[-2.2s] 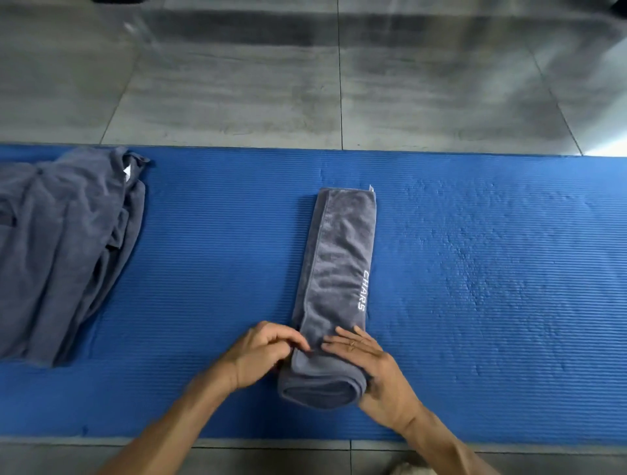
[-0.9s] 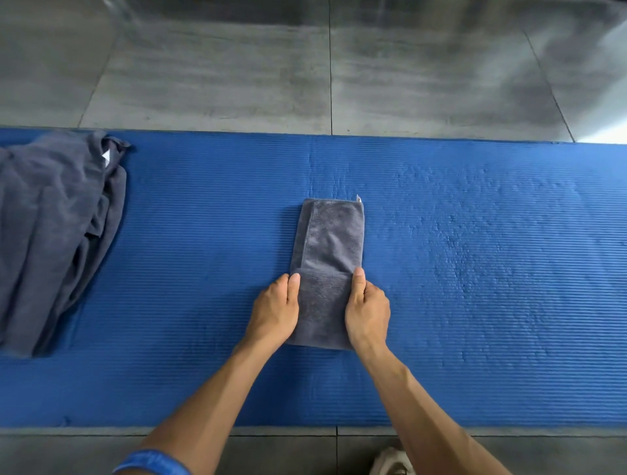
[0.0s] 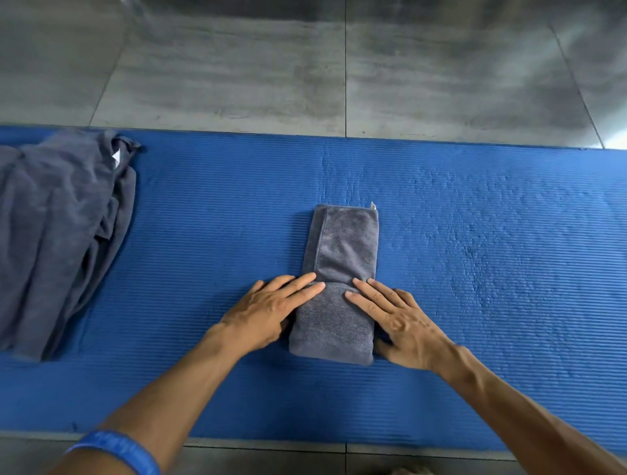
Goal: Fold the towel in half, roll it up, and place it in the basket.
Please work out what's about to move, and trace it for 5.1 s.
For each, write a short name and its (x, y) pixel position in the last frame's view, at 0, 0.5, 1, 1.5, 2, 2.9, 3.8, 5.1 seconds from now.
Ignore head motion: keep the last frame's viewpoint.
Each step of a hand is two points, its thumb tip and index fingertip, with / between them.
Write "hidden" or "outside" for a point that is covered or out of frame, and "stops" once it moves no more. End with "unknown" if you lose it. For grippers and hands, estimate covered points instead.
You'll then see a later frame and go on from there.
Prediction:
gray towel with white logo: (338, 284) (339, 317) (338, 331) (328, 330) (317, 337) (318, 345) (316, 336) (310, 290)
left hand: (269, 310)/(322, 274) (297, 376)/(315, 330) (322, 304)/(317, 301) (316, 293)/(320, 283) (311, 295)/(311, 283) (317, 317)/(305, 278) (303, 305)/(270, 276) (304, 279)/(293, 269)
right hand: (372, 339)/(349, 289) (348, 377)/(351, 339) (360, 307)/(352, 316) (328, 316)/(323, 293) (329, 319)/(345, 309) (312, 309)/(318, 273) (334, 309)/(347, 278) (331, 265)/(316, 273)

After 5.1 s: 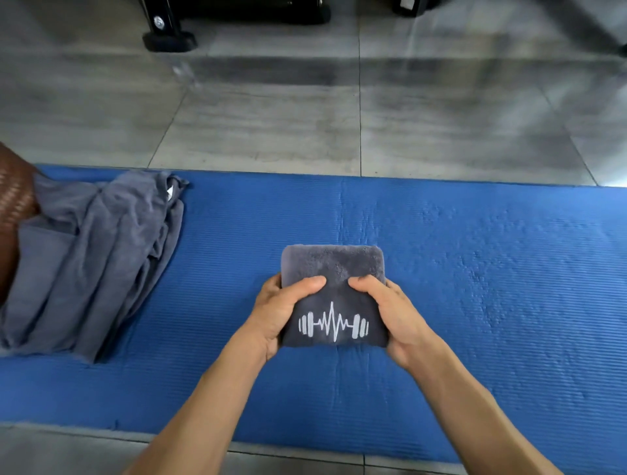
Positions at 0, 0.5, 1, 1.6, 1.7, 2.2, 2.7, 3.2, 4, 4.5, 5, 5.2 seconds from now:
gray towel with white logo: (333, 296) (312, 280) (202, 77) hidden hidden hidden hidden hidden outside outside outside outside
left hand: (328, 285)/(318, 280) (296, 246)/(298, 264) outside/(161, 47) unknown
right hand: (351, 274)/(337, 283) (330, 244)/(324, 274) outside/(244, 87) unknown

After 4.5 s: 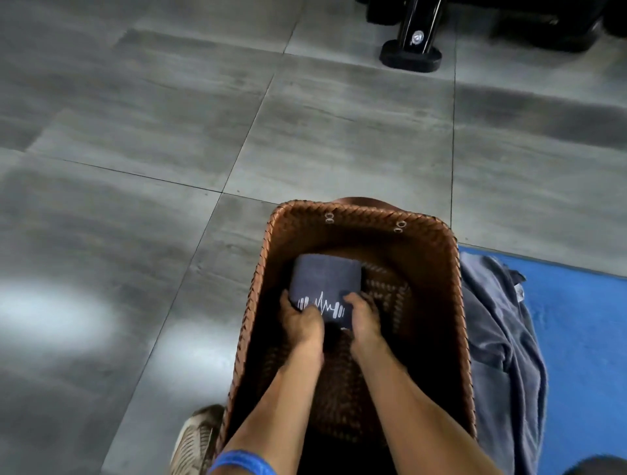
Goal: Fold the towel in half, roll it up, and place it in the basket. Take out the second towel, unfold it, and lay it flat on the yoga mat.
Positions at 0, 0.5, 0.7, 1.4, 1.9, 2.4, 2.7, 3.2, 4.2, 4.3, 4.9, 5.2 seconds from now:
gray towel with white logo: (325, 289) (313, 287) (313, 286) (317, 298) stops
left hand: (314, 311)/(288, 292) (325, 320)/(321, 289) (324, 318)/(322, 288) (315, 351)/(322, 294) unknown
right hand: (342, 299)/(346, 291) (330, 308)/(338, 294) (332, 301)/(343, 278) (348, 323)/(375, 294) unknown

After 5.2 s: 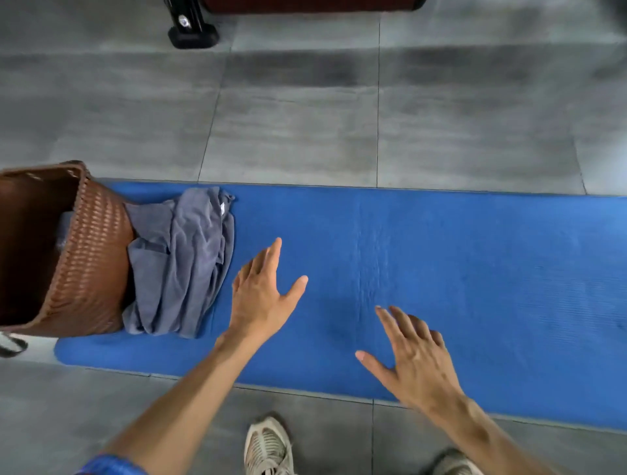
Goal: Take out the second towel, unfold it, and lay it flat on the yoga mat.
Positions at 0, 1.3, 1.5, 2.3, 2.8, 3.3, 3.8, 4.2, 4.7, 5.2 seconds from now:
gray towel with white logo: (186, 262) (186, 259) (193, 257) (362, 260) (369, 265) (375, 272) (378, 268) (381, 290) (393, 333) (392, 274)
left hand: (303, 276)/(275, 238) (206, 287)/(204, 282) (226, 267)/(236, 263) (401, 290)/(392, 275) (376, 263)/(361, 273) (372, 284)/(379, 276) (306, 248)/(311, 259) (300, 301)/(298, 300) (317, 310)/(306, 316) (343, 264)/(342, 252)
right hand: (361, 352)/(382, 317) (321, 327)/(323, 297) (326, 326)/(319, 296) (438, 279)/(428, 284) (432, 272)/(434, 285) (432, 281)/(431, 285) (452, 261)/(454, 277) (480, 259)/(486, 275) (482, 358)/(495, 352) (438, 280)/(436, 267)

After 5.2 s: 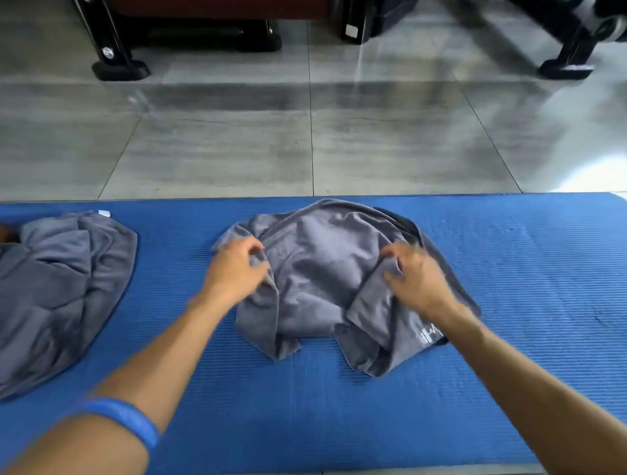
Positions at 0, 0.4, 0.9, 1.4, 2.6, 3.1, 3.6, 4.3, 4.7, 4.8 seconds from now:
gray towel with white logo: (333, 279) (342, 281) (349, 283) (353, 276) (329, 296) (345, 173) (357, 268) (361, 306) (348, 296) (341, 298)
left hand: (265, 265)/(265, 251) (286, 351)/(300, 315) (257, 345)/(262, 319) (277, 302)/(283, 299) (190, 243)/(205, 247) (156, 137)/(177, 129) (219, 313)/(223, 317) (252, 341)/(255, 341) (374, 344)/(376, 338) (388, 353)/(393, 337)
right hand: (386, 272)/(383, 259) (391, 358)/(389, 336) (456, 349)/(457, 327) (427, 293)/(428, 296) (490, 268)/(484, 266) (547, 163)/(528, 148) (491, 327)/(474, 317) (487, 346)/(481, 344) (528, 346)/(528, 339) (524, 349)/(529, 343)

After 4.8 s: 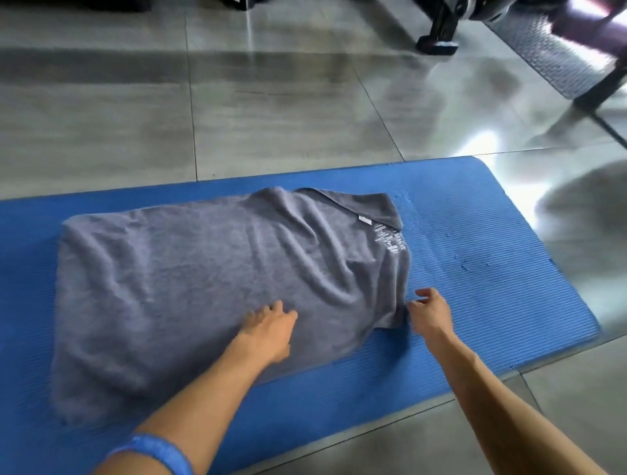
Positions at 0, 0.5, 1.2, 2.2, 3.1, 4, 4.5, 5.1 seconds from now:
gray towel with white logo: (230, 289) (224, 293) (219, 293) (242, 295) (261, 271) (257, 272) (269, 275) (262, 282)
left hand: (280, 338)/(287, 320) (282, 341)/(295, 292) (283, 343)/(296, 294) (286, 341)/(298, 297) (300, 322)/(311, 256) (300, 323)/(312, 253) (301, 321)/(312, 255) (320, 381)/(315, 356)
right hand: (405, 306)/(411, 299) (367, 268)/(381, 270) (387, 264)/(383, 258) (469, 285)/(476, 278) (407, 206)/(423, 187) (414, 206)/(422, 183) (415, 280)/(423, 265) (451, 312)/(455, 300)

